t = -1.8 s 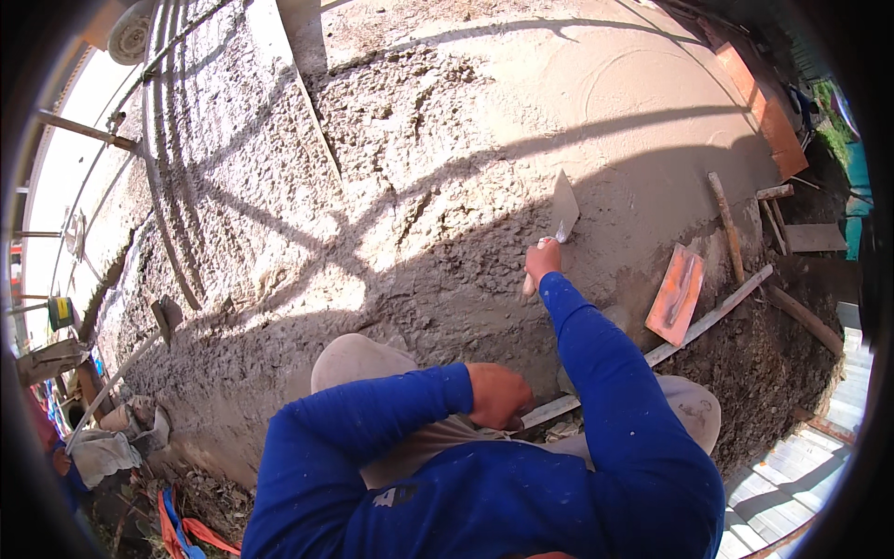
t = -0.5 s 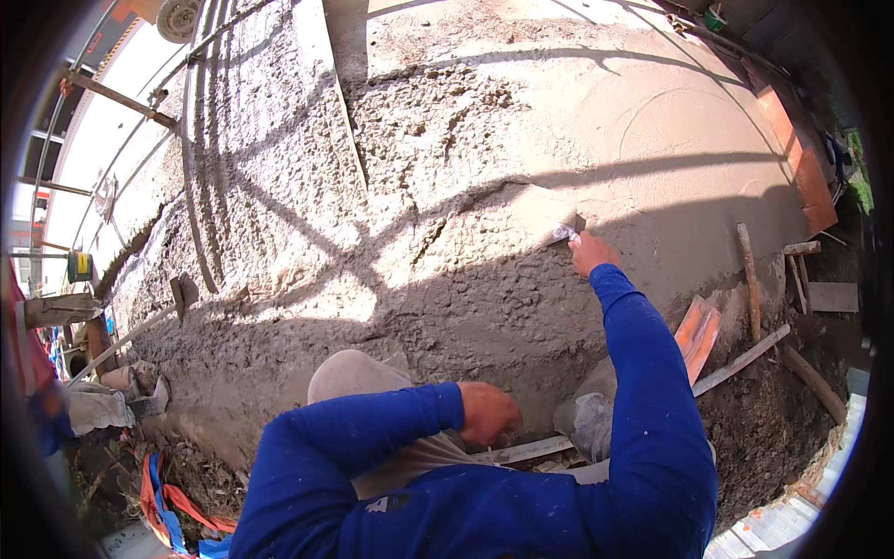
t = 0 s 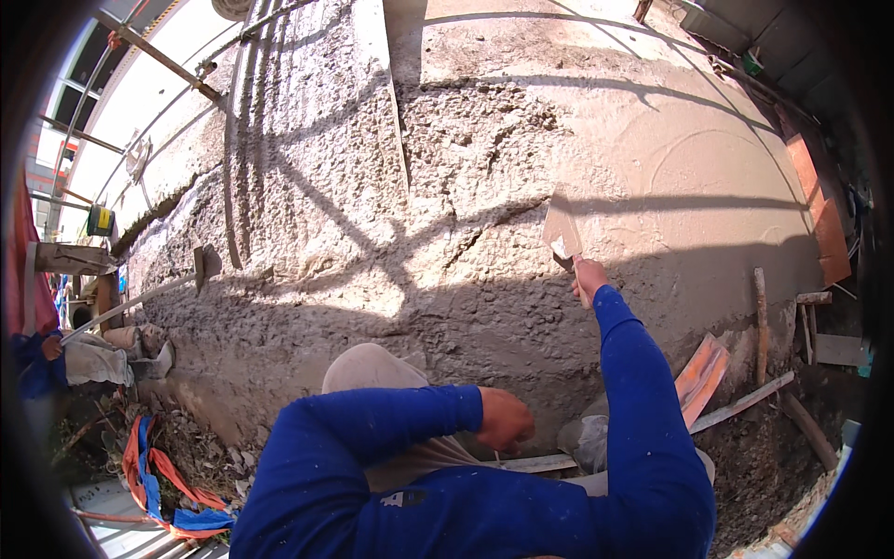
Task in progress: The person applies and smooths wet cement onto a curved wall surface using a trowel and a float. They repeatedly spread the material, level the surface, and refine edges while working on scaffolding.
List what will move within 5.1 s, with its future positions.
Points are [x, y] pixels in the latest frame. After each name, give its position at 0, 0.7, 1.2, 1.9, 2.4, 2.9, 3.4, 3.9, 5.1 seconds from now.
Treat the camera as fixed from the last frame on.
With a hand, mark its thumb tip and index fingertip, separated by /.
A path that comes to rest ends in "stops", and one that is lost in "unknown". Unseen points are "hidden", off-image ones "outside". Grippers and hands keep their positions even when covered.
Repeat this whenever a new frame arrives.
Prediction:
pointed metal trowel with wooden handle: [563, 239] [458, 316] [482, 299] [613, 276] [535, 286] [654, 307] [521, 349] [662, 311] [643, 336]
left hand: [512, 454]/[508, 439] [509, 454]/[509, 440] [511, 454]/[508, 442] [505, 455]/[505, 444] [530, 447]/[525, 436] [523, 444]/[520, 436] [541, 448]/[534, 437] [538, 449]/[533, 440] [544, 457]/[539, 448]
right hand: [577, 256]/[572, 265] [494, 344]/[496, 330] [502, 334]/[506, 323] [615, 302]/[607, 307] [554, 314]/[557, 310] [659, 334]/[653, 332] [540, 382]/[540, 372] [664, 344]/[667, 339] [636, 369]/[632, 368]

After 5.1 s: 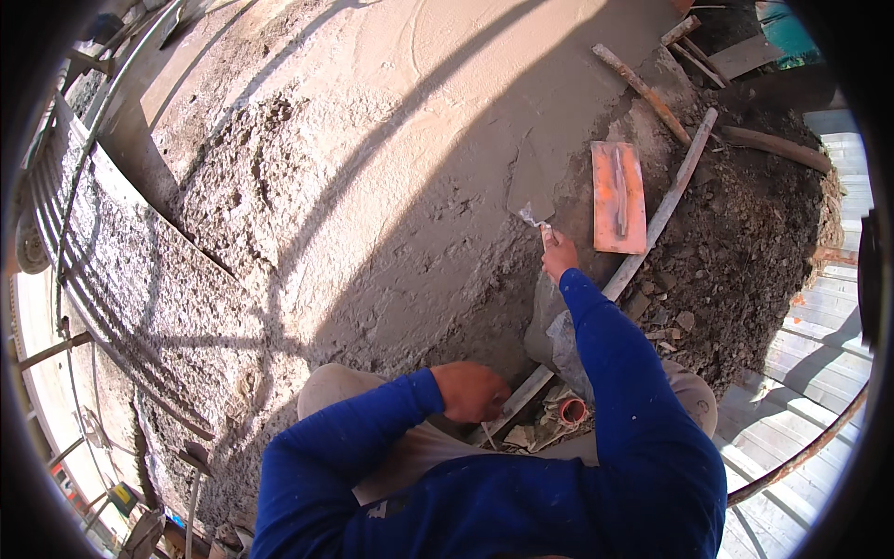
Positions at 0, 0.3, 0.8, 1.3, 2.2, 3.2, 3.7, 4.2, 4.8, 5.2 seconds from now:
pointed metal trowel with wooden handle: [528, 200] [454, 287] [561, 195] [566, 216] [513, 283] [497, 251] [494, 235] [522, 224] [481, 241] [507, 213]
left hand: [498, 415]/[491, 406] [496, 421]/[490, 411] [484, 424]/[479, 412] [497, 424]/[490, 410] [494, 425]/[489, 413] [496, 443]/[495, 427] [506, 434]/[501, 419] [513, 421]/[506, 406] stops
right hand: [546, 234]/[544, 234] [484, 321]/[487, 309] [554, 234]/[552, 241] [561, 253]/[565, 262] [512, 329]/[519, 330] [534, 270]/[542, 259] [536, 237]/[535, 224] [559, 225]/[561, 214] [515, 248]/[521, 238] [523, 232]/[536, 233]

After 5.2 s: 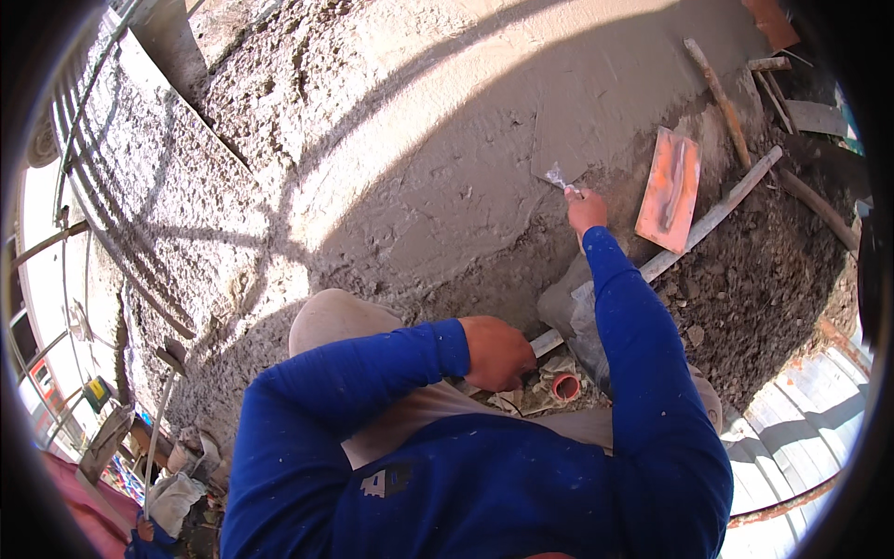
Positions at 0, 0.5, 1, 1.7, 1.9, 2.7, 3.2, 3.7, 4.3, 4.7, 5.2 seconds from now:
pointed metal trowel with wooden handle: [555, 165] [420, 243] [445, 208] [464, 282] [451, 331] [423, 255] [418, 259] [436, 286] [433, 242] [434, 247] [415, 227]
left hand: [513, 387]/[511, 370] [497, 398]/[496, 381] [480, 431]/[481, 417] [474, 435]/[472, 426] [473, 436]/[473, 428] [479, 433]/[478, 423] [479, 431]/[482, 422] [477, 430]/[475, 418] [483, 431]/[483, 415] [485, 428]/[485, 416] [489, 435]/[491, 416]
right hand: [567, 189]/[578, 195] [452, 263]/[462, 255] [482, 227]/[494, 218] [500, 283]/[512, 274] [484, 326]/[493, 311] [469, 282]/[468, 267] [464, 288]/[466, 280] [484, 295]/[485, 285] [479, 272]/[482, 263] [482, 277]/[485, 266] [459, 265]/[461, 254]

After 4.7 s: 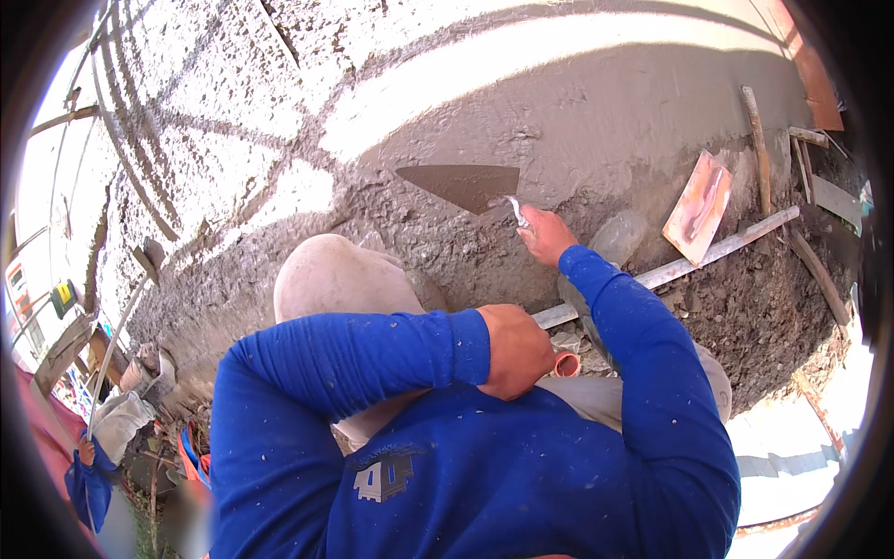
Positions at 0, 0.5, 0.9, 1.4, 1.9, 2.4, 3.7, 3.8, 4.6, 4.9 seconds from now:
pointed metal trowel with wooden handle: [481, 189] [467, 163] [445, 158] [460, 179] [465, 238] [470, 189] [488, 36] [490, 41] [492, 87] [485, 55]
left hand: [520, 380]/[518, 367] [524, 387]/[525, 368] [511, 380]/[510, 365] [511, 379]/[510, 368] [509, 376]/[507, 364] [511, 374]/[514, 356] [566, 313]/[550, 301] [570, 311]/[553, 300] [541, 351]/[526, 341] [433, 498]/[420, 495]
right hand: [521, 232]/[526, 222] [502, 213]/[506, 203] [487, 199]/[487, 188] [506, 216]/[507, 204] [521, 254]/[520, 241] [515, 221]/[521, 211] [529, 43]/[529, 36] [531, 49]/[531, 42] [551, 83]/[552, 76] [541, 55]/[544, 51]

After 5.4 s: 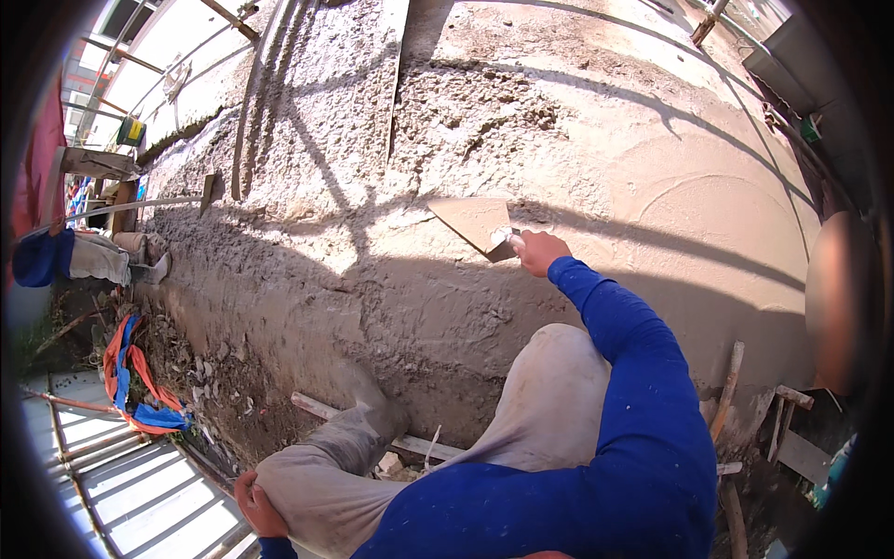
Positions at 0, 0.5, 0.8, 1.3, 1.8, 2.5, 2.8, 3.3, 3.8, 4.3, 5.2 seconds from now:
pointed metal trowel with wooden handle: [486, 228] [497, 166] [581, 168] [607, 173] [505, 141] [462, 141] [425, 173] [497, 166] [641, 225] [439, 208] [684, 255]
left hand: [255, 485]/[253, 474] [253, 492]/[247, 480] [245, 487]/[242, 479] [233, 464]/[239, 467] [235, 479]/[237, 470] [235, 484]/[238, 476] [235, 482]/[238, 475] [236, 482]/[237, 475] [234, 476]/[235, 467] [239, 472]/[237, 464] [228, 454]/[230, 446]
right hand: [520, 248]/[529, 243] [521, 187]/[522, 185] [593, 190]/[596, 191] [607, 193]/[605, 189] [506, 156]/[506, 154] [470, 157]/[471, 155] [446, 192]/[444, 178] [512, 201]/[510, 182] [633, 253]/[642, 246] [447, 237]/[452, 222] [674, 268]/[680, 266]

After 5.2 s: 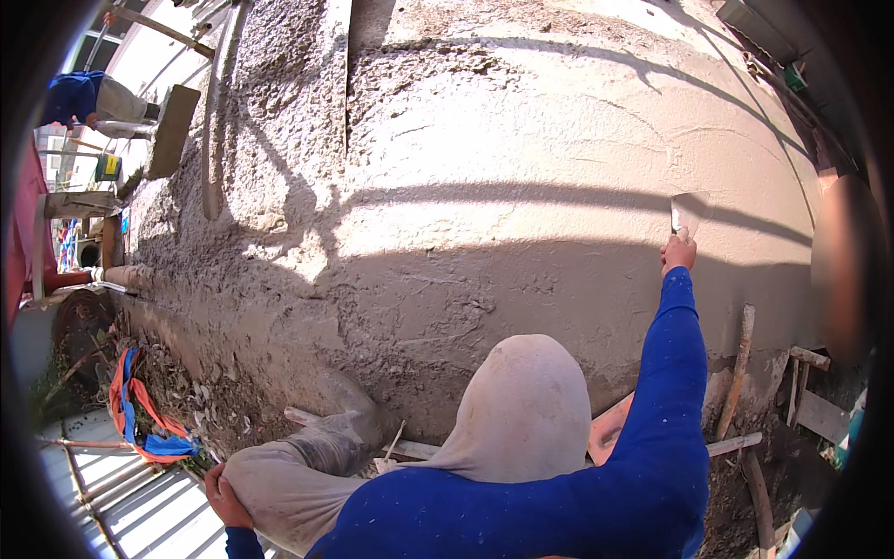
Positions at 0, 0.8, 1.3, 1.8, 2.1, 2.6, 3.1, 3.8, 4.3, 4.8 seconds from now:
pointed metal trowel with wooden handle: [683, 218] [402, 115] [464, 104] [500, 91] [397, 111] [402, 172] [632, 162] [440, 212] [457, 116] [479, 216]
left hand: [221, 477]/[223, 468] [237, 502]/[236, 493] [242, 514]/[240, 506] [232, 504]/[235, 497] [235, 509]/[236, 500] [234, 497]/[238, 494] [229, 497]/[232, 489] [240, 491]/[238, 482] [249, 478]/[243, 466] [244, 456]/[237, 443]
right hand: [674, 233]/[681, 230] [424, 133]/[427, 123] [472, 139]/[476, 130] [502, 117]/[503, 113] [406, 134]/[416, 130] [433, 198]/[425, 179] [621, 203]/[631, 182] [478, 237]/[476, 212] [544, 197]/[540, 156] [499, 252]/[497, 253]

